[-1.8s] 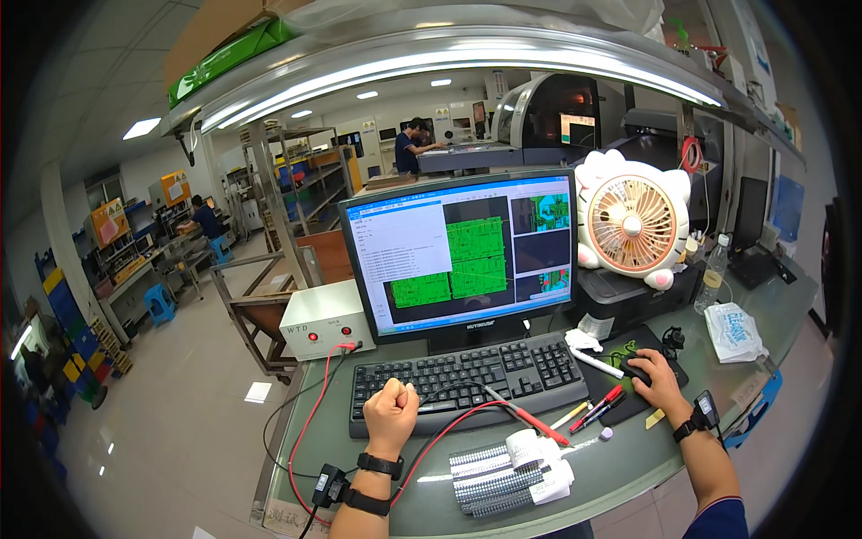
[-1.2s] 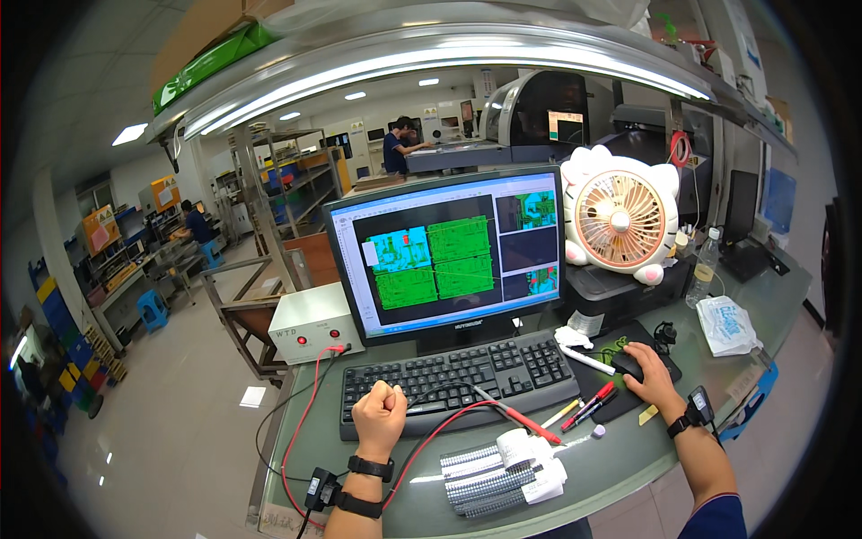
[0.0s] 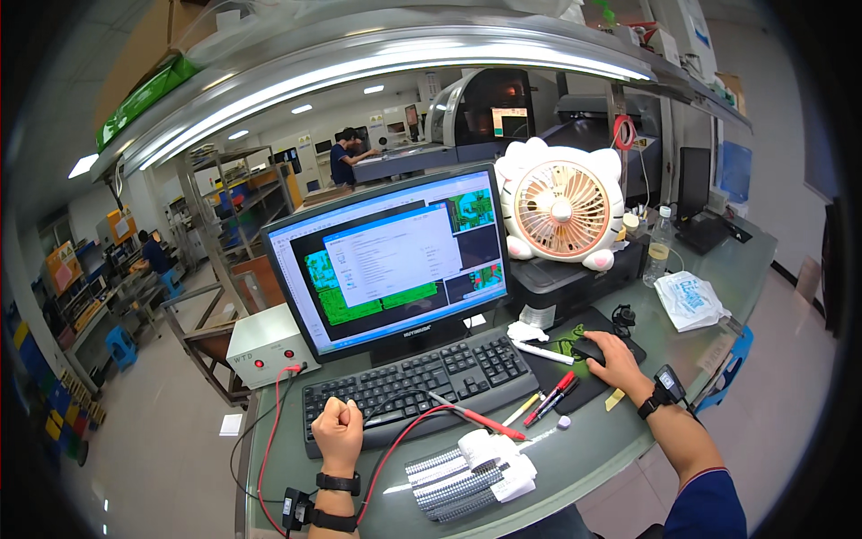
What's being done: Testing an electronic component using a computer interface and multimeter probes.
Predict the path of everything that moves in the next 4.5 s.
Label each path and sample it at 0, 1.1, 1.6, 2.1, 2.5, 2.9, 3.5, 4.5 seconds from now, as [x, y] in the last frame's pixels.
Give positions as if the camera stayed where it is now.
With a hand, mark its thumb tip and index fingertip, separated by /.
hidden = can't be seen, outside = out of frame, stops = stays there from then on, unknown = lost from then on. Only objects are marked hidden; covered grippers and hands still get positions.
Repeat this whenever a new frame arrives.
red and gray test probes: [481, 419] [481, 419] [481, 419] [481, 419] [481, 419] [481, 419] [466, 411] [351, 427]

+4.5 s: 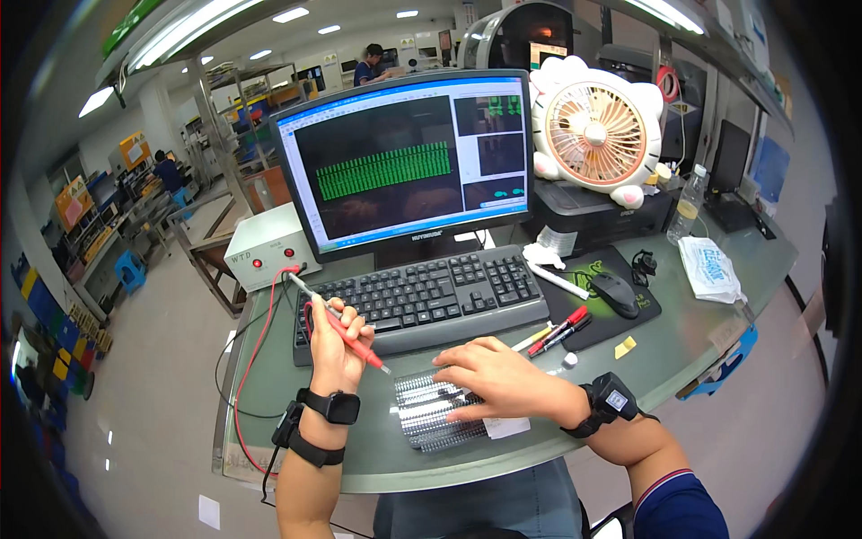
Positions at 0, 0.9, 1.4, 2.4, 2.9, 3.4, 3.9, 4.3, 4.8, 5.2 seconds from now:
red and gray test probes: [342, 331] [348, 330] [355, 338] [404, 363] [390, 331] [375, 321] [349, 326] [372, 342] [400, 359] [394, 356]
left hand: [320, 294]/[339, 302] [342, 295]/[357, 287] [349, 305]/[373, 313] [397, 336]/[430, 351] [383, 311]/[413, 319] [356, 299]/[386, 306] [334, 301]/[370, 308] [380, 319]/[400, 335] [427, 358]/[424, 361] [421, 360]/[418, 360]
right hand: [453, 414]/[443, 378] [487, 437]/[458, 377] [491, 417]/[488, 373] [511, 439]/[535, 426] [509, 424]/[495, 388] [488, 426]/[481, 389] [508, 328]/[521, 320] outside outside [485, 420]/[470, 373]

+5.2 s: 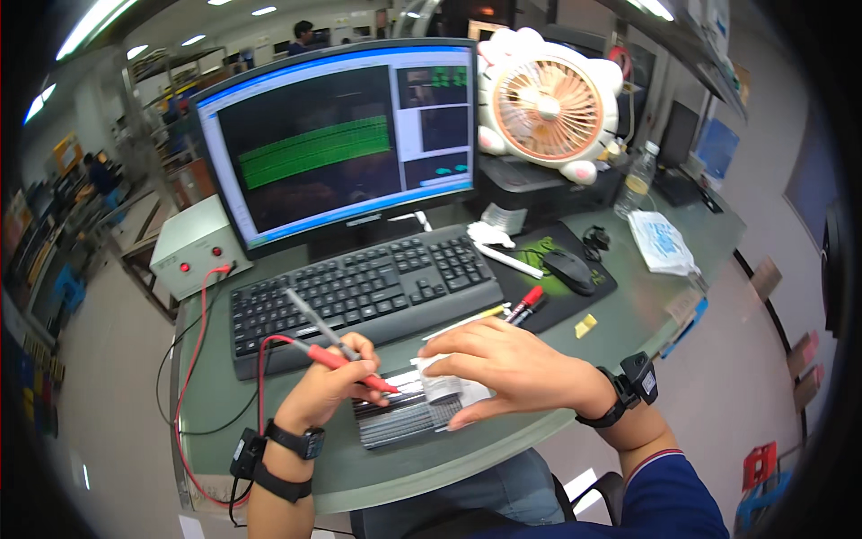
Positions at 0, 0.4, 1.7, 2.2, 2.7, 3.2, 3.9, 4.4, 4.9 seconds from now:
white and yellow craft knife: [469, 319] [469, 319] [469, 319] [469, 319] [526, 251] [514, 280] [507, 300] [508, 298] [504, 313]
white paper slip with handwriting: [442, 379] [440, 381] [424, 408] stops
left hand: [373, 363]/[369, 363] [383, 368]/[377, 365] [382, 372]/[374, 366] stops
right hand: [456, 425]/[432, 377] [446, 382]/[420, 378] [450, 434]/[438, 397] [490, 301]/[493, 294] [506, 276]/[504, 273] [515, 279]/[493, 284] [490, 322]/[486, 308] [490, 320]/[491, 307] [480, 329]/[480, 315]

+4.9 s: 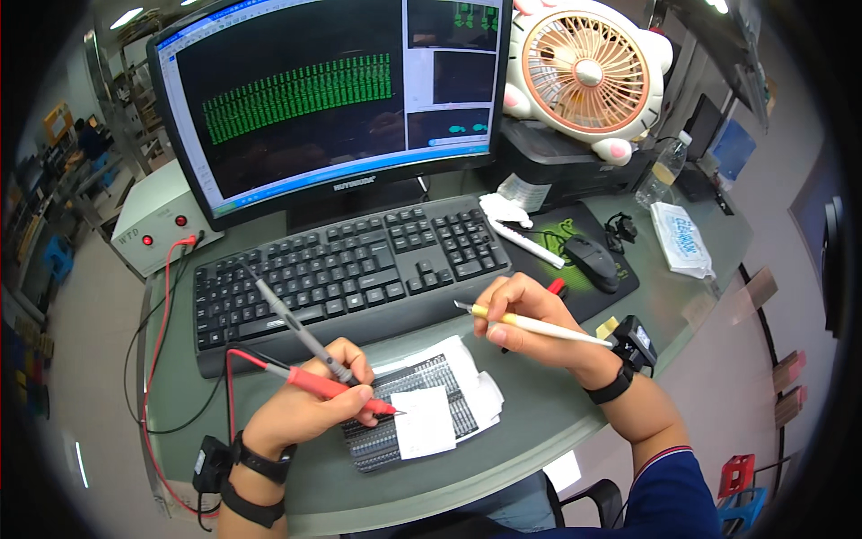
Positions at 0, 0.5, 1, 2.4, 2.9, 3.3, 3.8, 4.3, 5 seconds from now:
white and yellow craft knife: [533, 325] [527, 329] [492, 265] [508, 257] [503, 236] [512, 242] [514, 247] [480, 253] [490, 240]
right hand: [496, 338]/[496, 318] [485, 318]/[472, 309] [463, 254]/[460, 248] [479, 237]/[477, 236] [481, 224]/[483, 200] [499, 233]/[504, 215] [501, 233]/[505, 215] [455, 236]/[452, 229] [473, 222]/[468, 219]

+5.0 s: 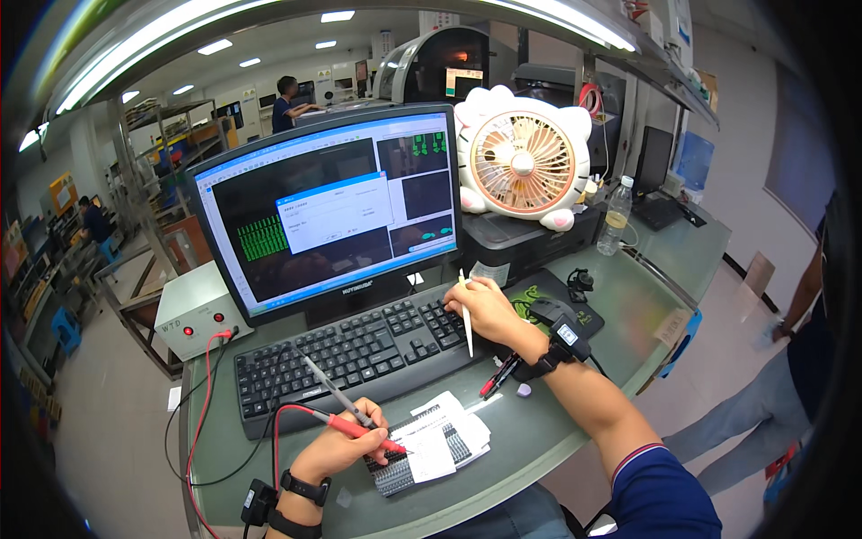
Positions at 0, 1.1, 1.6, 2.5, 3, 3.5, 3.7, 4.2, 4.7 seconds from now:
white and yellow craft knife: [466, 315] [484, 306] [486, 306] [488, 316] [472, 336] [471, 322] [469, 306] [453, 324] [479, 305]
right hand: [452, 304]/[449, 302] [471, 298]/[469, 275] [475, 298]/[472, 273] [468, 298]/[464, 297] [453, 320]/[451, 316] [454, 312]/[453, 311] [456, 294]/[458, 293] [436, 317]/[435, 313] [464, 299]/[463, 282]

